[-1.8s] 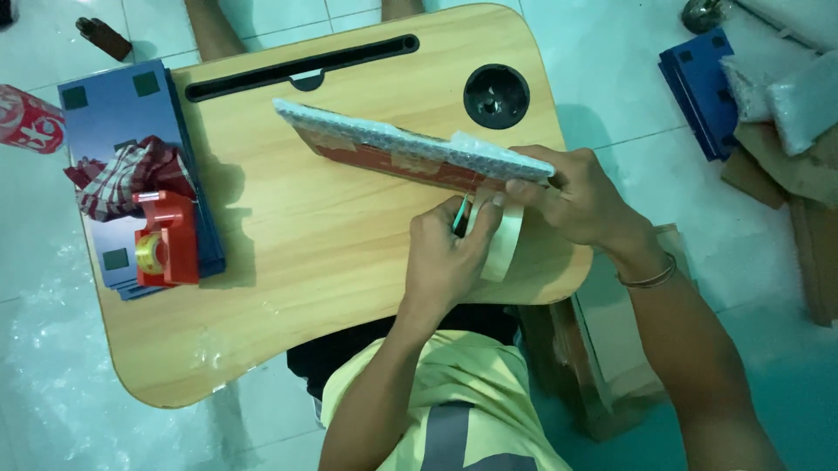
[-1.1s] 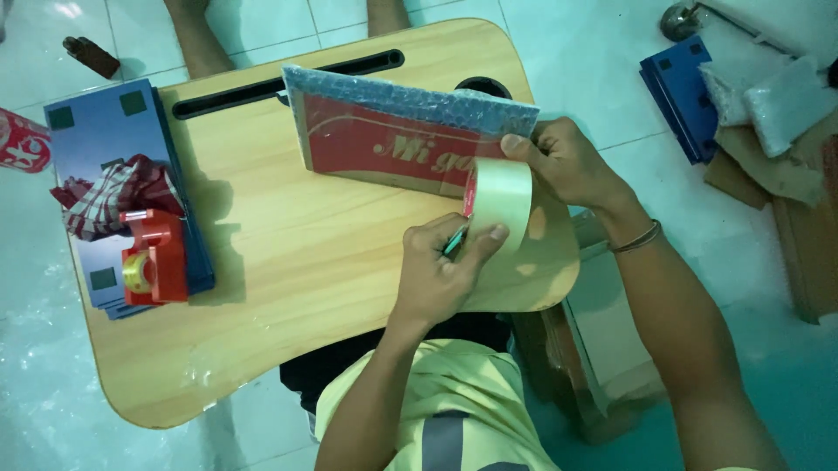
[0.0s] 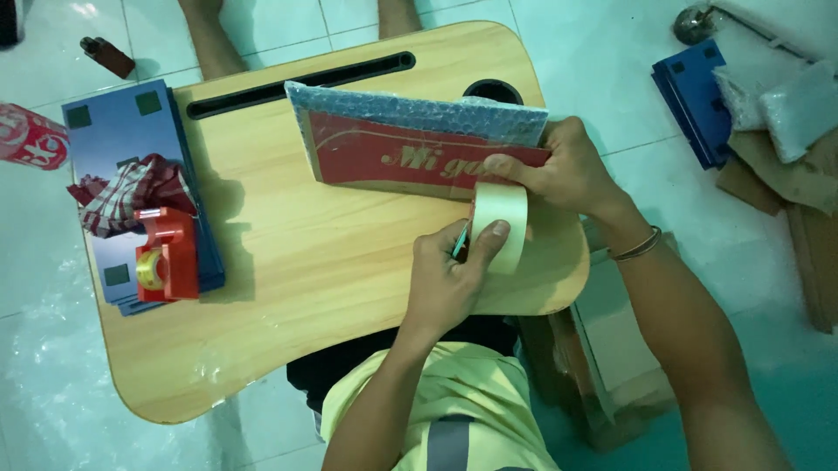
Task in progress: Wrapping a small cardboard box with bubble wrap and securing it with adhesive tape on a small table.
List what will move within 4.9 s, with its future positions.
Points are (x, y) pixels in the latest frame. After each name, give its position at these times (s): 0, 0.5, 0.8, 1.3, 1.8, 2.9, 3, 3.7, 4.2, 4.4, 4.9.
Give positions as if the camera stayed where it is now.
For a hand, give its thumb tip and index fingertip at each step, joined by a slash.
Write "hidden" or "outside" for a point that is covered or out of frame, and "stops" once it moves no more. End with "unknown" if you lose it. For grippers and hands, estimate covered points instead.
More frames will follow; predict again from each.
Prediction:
red Mi goreng cardboard box: (419, 144) (418, 148) (417, 148) (416, 151) (415, 159) (403, 168) (404, 168) (406, 161) (407, 166) (411, 166) (404, 162)
clear packing tape roll: (498, 228) (501, 234) (502, 234) (500, 235) (514, 239) stops
green utility knife: (461, 241) (462, 247) (464, 246) (457, 250) (441, 220) (475, 199) (473, 202) (475, 203) (460, 201) (413, 203) hidden
left hand: (506, 221)/(488, 271) (510, 232)/(480, 279) (512, 231)/(480, 280) (508, 240)/(476, 279) (431, 236)/(430, 219) (449, 209)/(458, 214) (444, 217)/(452, 219) (443, 216)/(477, 206) (431, 219)/(444, 208) (392, 222)/(410, 209) (450, 204)/(466, 206)
right hand: (489, 159)/(498, 167) (490, 173)/(492, 155) (483, 159)/(486, 148) (496, 181)/(494, 161) (498, 180)/(495, 167) (496, 186)/(486, 178) (497, 189)/(489, 182) (495, 184)/(488, 182) (493, 187)/(486, 179) (496, 183)/(488, 171) (488, 181)/(483, 174)

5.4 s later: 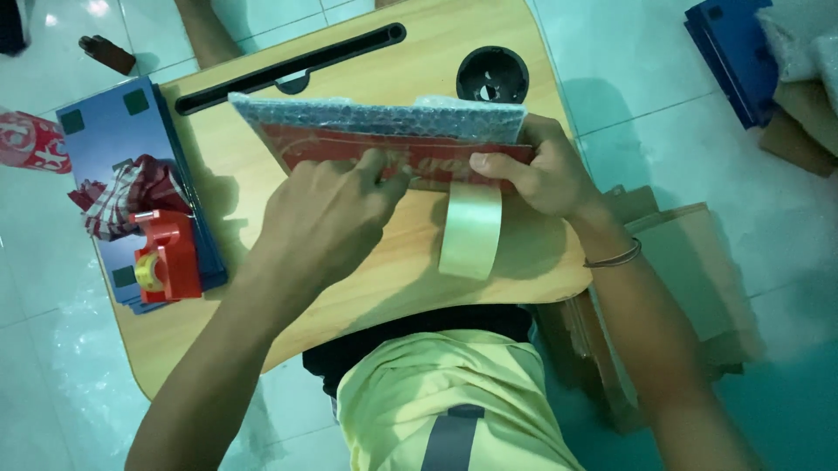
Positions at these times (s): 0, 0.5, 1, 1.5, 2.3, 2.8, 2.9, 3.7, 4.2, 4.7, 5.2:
red Mi goreng cardboard box: (386, 141) (387, 138) (406, 128) (409, 125) (420, 111) (405, 118) (412, 121) (411, 112) (414, 113) (406, 114) (421, 101)
clear packing tape roll: (470, 232) (470, 232) (470, 232) (470, 232) (470, 232) hidden hidden hidden (545, 353) (482, 391) (499, 365)
green utility knife: hidden hidden hidden (373, 212) hidden hidden hidden (572, 314) (607, 356) (547, 348) (536, 341)
left hand: (361, 192)/(387, 187) (440, 189)/(452, 195) (343, 194)/(368, 188) (363, 225)/(377, 202) (473, 345)/(496, 310) (536, 280)/(560, 274) (532, 278)/(552, 272) (541, 322)/(539, 311) (579, 392)/(563, 368) (502, 391)/(501, 378) (507, 368)/(499, 369)
right hand: (478, 160)/(474, 151) (480, 162)/(477, 153) (490, 152)/(487, 154) (474, 154)/(483, 154) (482, 145)/(489, 142) (460, 148)/(480, 139) (465, 142)/(480, 135) (464, 119)/(479, 145) (455, 151)/(461, 124) (457, 168)/(505, 53) (597, 358)/(586, 259)

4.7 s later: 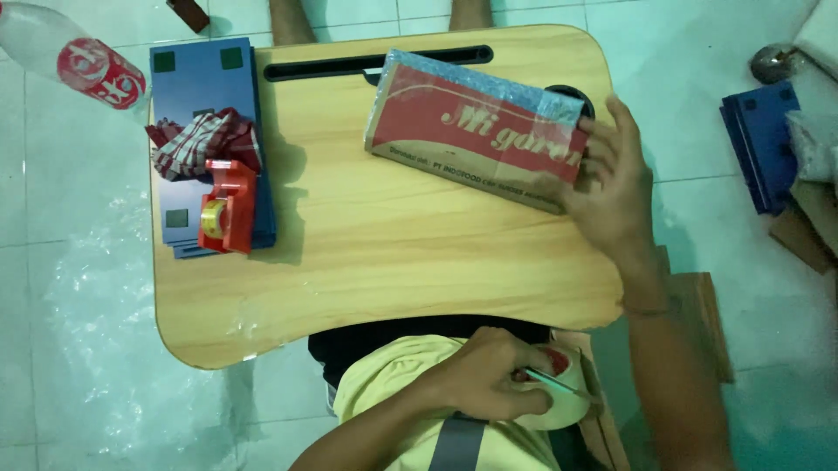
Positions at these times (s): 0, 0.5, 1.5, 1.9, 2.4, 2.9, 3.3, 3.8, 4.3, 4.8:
red Mi goreng cardboard box: (474, 131) (490, 120) stops
clear packing tape roll: (553, 387) (551, 376) (449, 340) (362, 227) (359, 218) stops
green utility knife: (553, 382) (542, 372) (446, 408) (386, 270) (318, 181) (335, 174) (361, 192) stops
clear bubble wrap sheet: (118, 334) (118, 334) (118, 334) (118, 334) (118, 334) (118, 334) (118, 334) (118, 334) (118, 334) outside
left hand: (537, 402)/(532, 391) (539, 384)/(529, 383) (436, 410)/(447, 381) (360, 275)/(363, 259) (284, 247)/(276, 194) (300, 237)/(293, 195) (204, 335)/(186, 301) (78, 429)/(69, 427) (55, 435)/(56, 432) outside/(62, 432)
right hand: (534, 188)/(611, 99) (611, 398)/(616, 304) (599, 370)/(611, 340) (613, 340)/(630, 323) (607, 274)/(621, 285) (451, 264)/(467, 282) (121, 333)/(174, 363) (145, 410)/(195, 385) (158, 389)/(177, 383) (118, 359)/(124, 369)

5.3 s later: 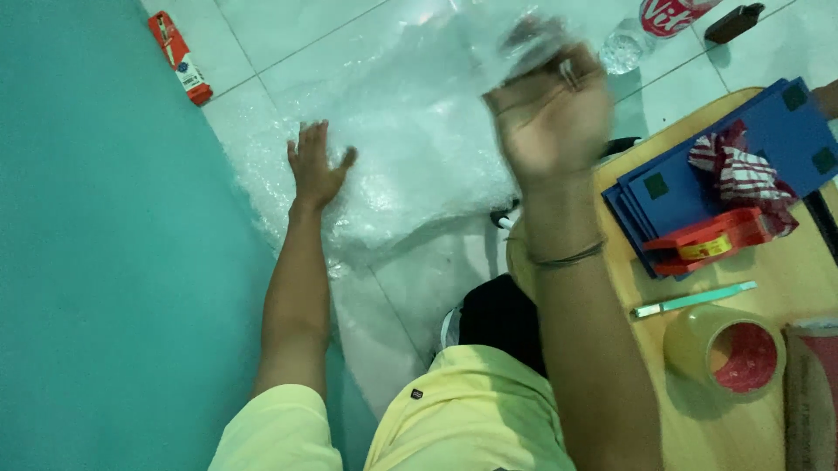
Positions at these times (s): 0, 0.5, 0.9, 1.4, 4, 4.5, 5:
clear bubble wrap sheet: (439, 105) (674, 79) (730, 198) outside outside outside outside
left hand: (354, 152)/(325, 123) (374, 171)/(326, 132) (459, 95)/(552, 135) (821, 216)/outside outside outside outside
right hand: (578, 46)/(575, 52) outside outside outside unknown

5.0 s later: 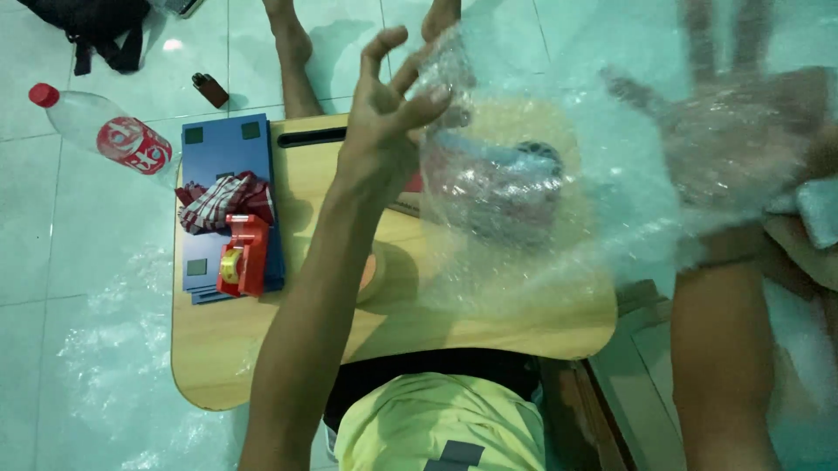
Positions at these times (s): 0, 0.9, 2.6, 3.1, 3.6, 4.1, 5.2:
red Mi goreng cardboard box: (482, 190) (482, 190) hidden (677, 173) (602, 146) (621, 153) (609, 160)
clear bubble wrap sheet: (602, 164) (494, 173) (511, 194) (459, 189) (508, 197) (507, 195) (503, 186)
left hand: (432, 107)/(399, 34) (403, 92)/(372, 51) unknown

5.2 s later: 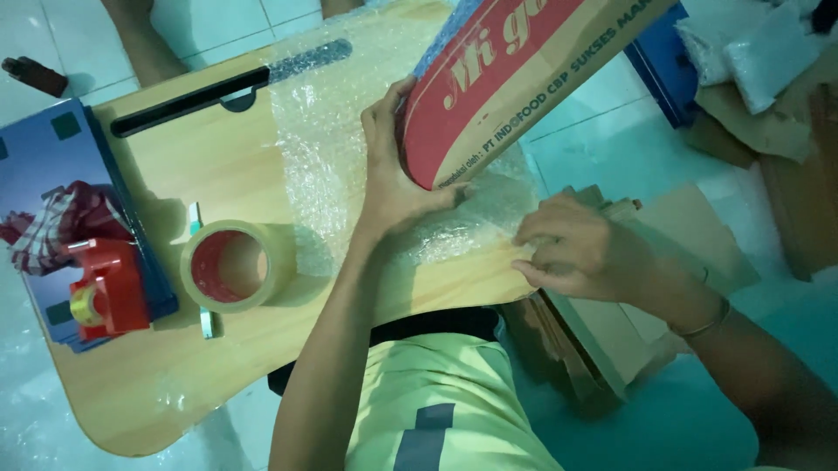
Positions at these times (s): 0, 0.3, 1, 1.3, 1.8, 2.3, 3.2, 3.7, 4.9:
red Mi goreng cardboard box: (517, 72) (514, 73) (452, 77) (485, 162) (458, 189) (445, 189) (439, 136) (445, 186) (428, 193)
clear bubble wrap sheet: (393, 144) (390, 148) (404, 162) (392, 135) (410, 134) (421, 138) (416, 155) (419, 141) (416, 145)
left hand: (477, 188)/(409, 77) (471, 188)/(410, 77) (394, 233)/(339, 77) (410, 270)/(379, 142) (405, 287)/(379, 165) (390, 278)/(367, 161) (357, 257)/(332, 146) (378, 275)/(369, 184) (509, 274)/(510, 275)
right hand: (523, 265)/(543, 269) (528, 287)/(523, 280) (517, 271)/(512, 232) (519, 290)/(517, 252) (538, 276)/(534, 262) (539, 267)/(542, 265) (530, 275)/(534, 274) (538, 271)/(546, 271) (539, 277)/(547, 281)

